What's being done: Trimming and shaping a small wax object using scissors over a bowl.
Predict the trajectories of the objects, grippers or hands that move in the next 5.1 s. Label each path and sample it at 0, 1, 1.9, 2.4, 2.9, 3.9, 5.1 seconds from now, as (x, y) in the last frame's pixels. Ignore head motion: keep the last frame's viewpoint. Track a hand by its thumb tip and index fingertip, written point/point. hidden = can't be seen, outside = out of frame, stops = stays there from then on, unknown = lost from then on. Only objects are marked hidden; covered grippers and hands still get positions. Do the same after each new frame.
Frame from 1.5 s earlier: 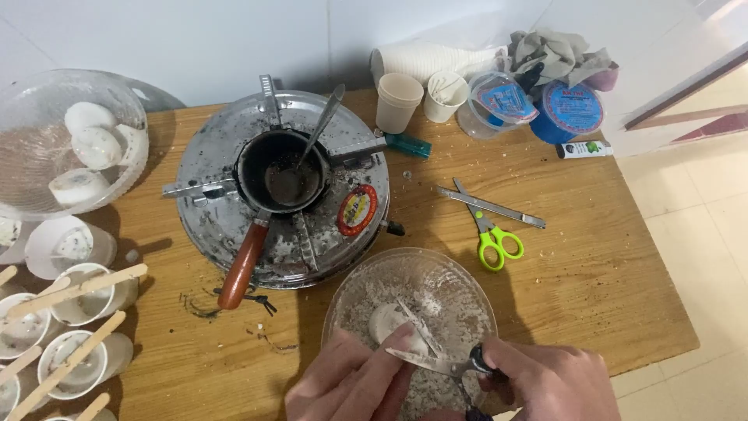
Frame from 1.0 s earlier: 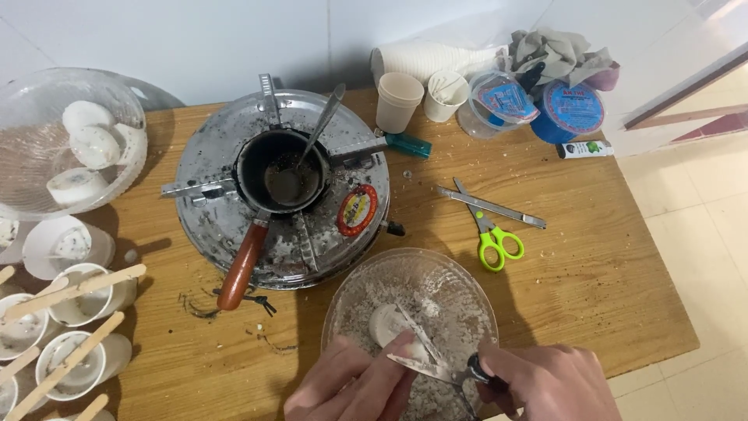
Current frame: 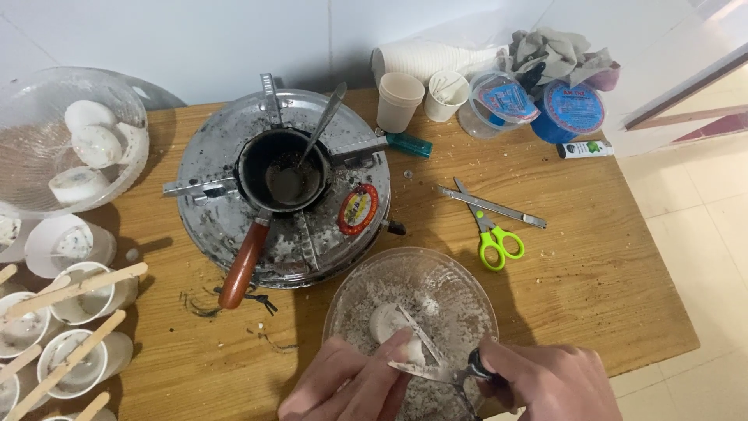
black-handled scissors: (453, 375) (452, 372) (453, 372) (461, 368) (461, 371) (471, 378) (467, 380)
small white wax chunk: (413, 350) (412, 342) (412, 349) (425, 349) (423, 351) (408, 333) (410, 334)
left hand: (413, 349)/(400, 330) (417, 349)/(402, 324) (417, 357)/(418, 332) (429, 361)/(427, 346) (430, 363)/(423, 347) (418, 340)/(409, 330) (416, 338)/(409, 332)
right hand: outside/(503, 387) (463, 390)/(515, 394) outside/(499, 390) (443, 412)/(501, 382) (445, 418)/(514, 391) (442, 417)/(515, 407) (444, 413)/(515, 404)

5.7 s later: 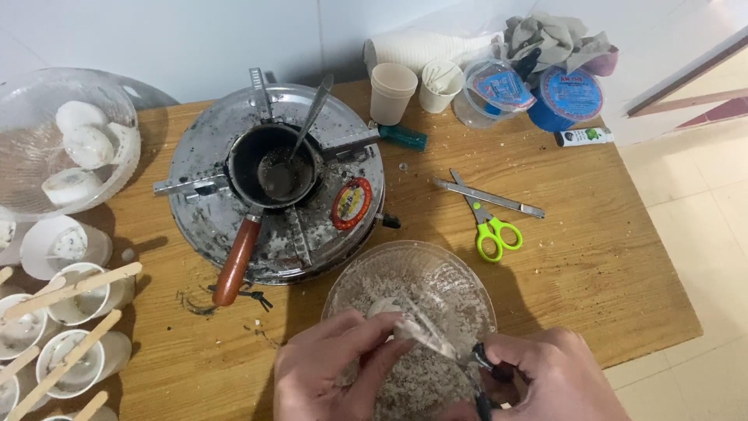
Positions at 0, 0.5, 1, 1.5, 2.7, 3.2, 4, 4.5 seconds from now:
black-handled scissors: (462, 363) (458, 361) (457, 354) (469, 356) (478, 348) (453, 338) (446, 357) (449, 363)
small white wax chunk: (407, 327) (404, 330) (406, 324) (409, 319) (402, 321) (407, 318) (401, 315) (393, 307)
left hand: (411, 332)/(401, 319) (415, 334)/(409, 328) (400, 315)/(391, 307) (415, 328)/(405, 309) (404, 326)/(401, 306) (391, 316)/(409, 304) (394, 316)/(400, 295) (380, 308)/(390, 287)
right hand: (445, 412)/(511, 392) (436, 414)/(513, 386) (427, 395)/(502, 391) (447, 405)/(521, 394) (447, 395)/(518, 375) (426, 376)/(493, 360) (413, 389)/(488, 394) (416, 393)/(484, 395)

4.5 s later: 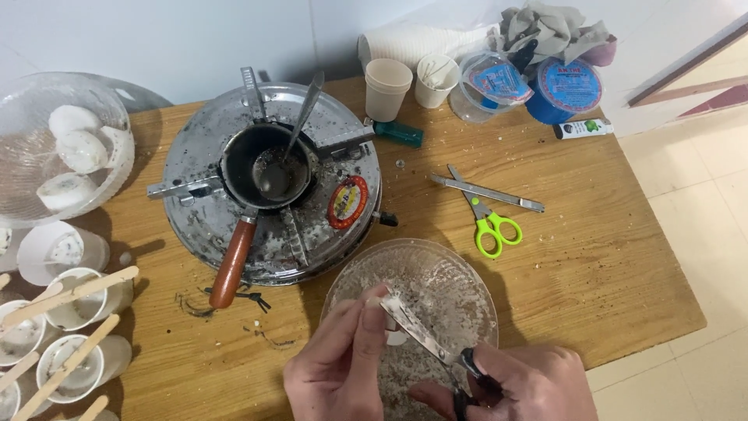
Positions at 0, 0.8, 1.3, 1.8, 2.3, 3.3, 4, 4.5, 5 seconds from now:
black-handled scissors: (449, 360) (450, 356) (449, 363) (452, 374) (458, 366) (453, 371) (460, 377) (461, 383) (460, 384)
small white wax chunk: (390, 305) (407, 328) (411, 339) (403, 333) (402, 330) (405, 325) (412, 332) (417, 344) (411, 342)
left hand: (378, 306)/(387, 285) (401, 341)/(402, 308) (397, 345)/(403, 314) (399, 333)/(412, 318) (393, 326)/(398, 303) (394, 328)/(387, 339) (398, 335)/(393, 340) (404, 346)/(399, 353) (393, 343)/(393, 351)
right hand: (416, 390)/(484, 392) (426, 404)/(490, 388) (436, 398)/(500, 389) (412, 404)/(489, 407) (430, 416)/(502, 406) (417, 407)/(512, 409) outside/(498, 412) (463, 413)/(503, 419) (455, 412)/(502, 419)

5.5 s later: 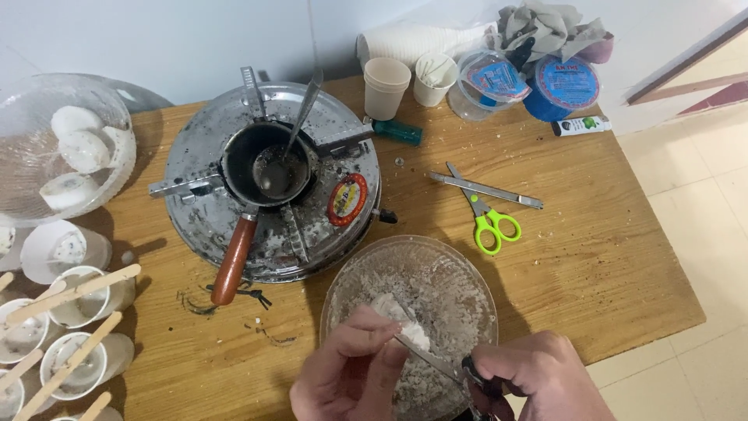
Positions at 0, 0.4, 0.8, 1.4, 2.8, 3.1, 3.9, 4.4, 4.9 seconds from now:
black-handled scissors: (459, 379) (457, 375) (455, 374) (450, 367) (454, 352) (456, 349) (449, 363) (444, 361) (448, 354)
small white wax chunk: (413, 337) (406, 330) (394, 321) (404, 328) (409, 335) (415, 334) (399, 320) (400, 328) (405, 324)
left hand: (402, 343)/(397, 342) (395, 336)/(388, 350) (382, 318)/(377, 329) (389, 334)/(384, 339) (396, 320)/(395, 341) (401, 321)/(401, 339) (382, 313)/(385, 326) (390, 332)/(385, 345) (399, 322)/(397, 338)
right hand: (459, 406)/(505, 407) (438, 420)/(514, 404) (426, 405)/(514, 397) (433, 412)/(499, 406) (439, 382)/(497, 362) (424, 375)/(496, 366) (422, 409)/(493, 392) (419, 408)/(500, 390) (415, 386)/(497, 389)

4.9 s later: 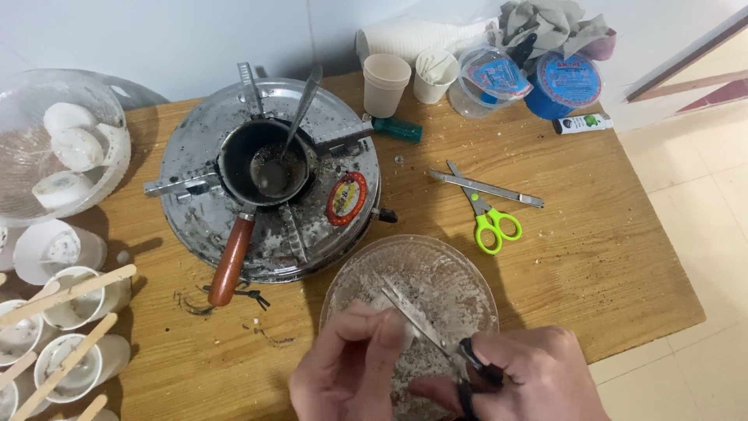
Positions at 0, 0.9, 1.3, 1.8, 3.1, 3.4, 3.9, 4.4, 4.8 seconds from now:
black-handled scissors: (449, 355) (452, 348) (447, 339) (447, 335) (435, 348) (431, 348) (446, 362) (456, 370) (469, 371)
small white wax chunk: (406, 326) (407, 327) (403, 316) (394, 302) (390, 312) (387, 312) (389, 309) (395, 305) (400, 300)
left hand: (400, 324)/(398, 340) (396, 315)/(394, 335) (385, 310)/(387, 320) (376, 303)/(383, 308) (373, 318)/(381, 338) (369, 310)/(384, 327) (376, 308)/(385, 324) (389, 307)/(393, 319) (395, 298)/(401, 314)
right hand: (415, 387)/(498, 391) (450, 375)/(504, 362) (421, 367)/(496, 362) (425, 357)/(496, 364) (405, 363)/(483, 388) (404, 363)/(478, 388) (419, 380)/(485, 406) (434, 392)/(492, 414) (443, 399)/(477, 411)

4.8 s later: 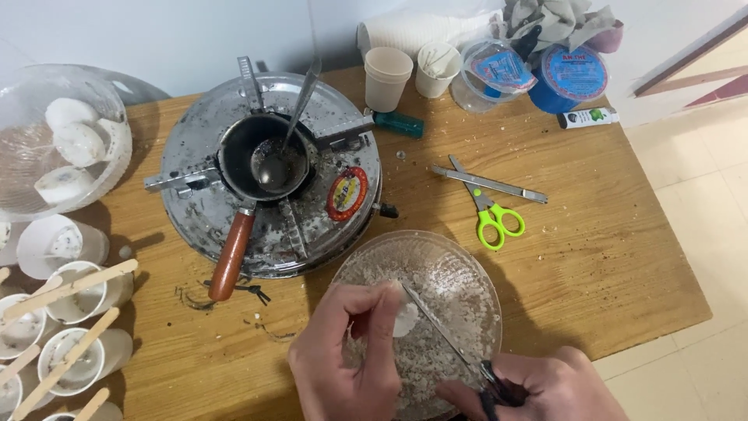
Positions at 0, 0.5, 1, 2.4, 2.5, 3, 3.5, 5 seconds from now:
black-handled scissors: (470, 366) (469, 351) (459, 351) (445, 350) (452, 361) (462, 369) (462, 351) (460, 371)
small white wax chunk: (399, 295) (421, 328) (415, 331) (389, 302) (390, 303) (391, 301) (409, 324) (387, 298)
left hand: (394, 292)/(400, 308) (408, 315)/(411, 331) (411, 314)/(413, 333) (376, 307)/(390, 321) (378, 308)/(387, 327) (385, 303)/(387, 314) (390, 308)/(390, 326) (382, 298)/(384, 312)
right hand: (443, 394)/(478, 406) (432, 389)/(503, 377) (425, 383)/(500, 374) (421, 360)/(489, 388) (427, 383)/(489, 406) (434, 398)/(514, 413) (426, 392)/(499, 376) (428, 404)/(510, 412)

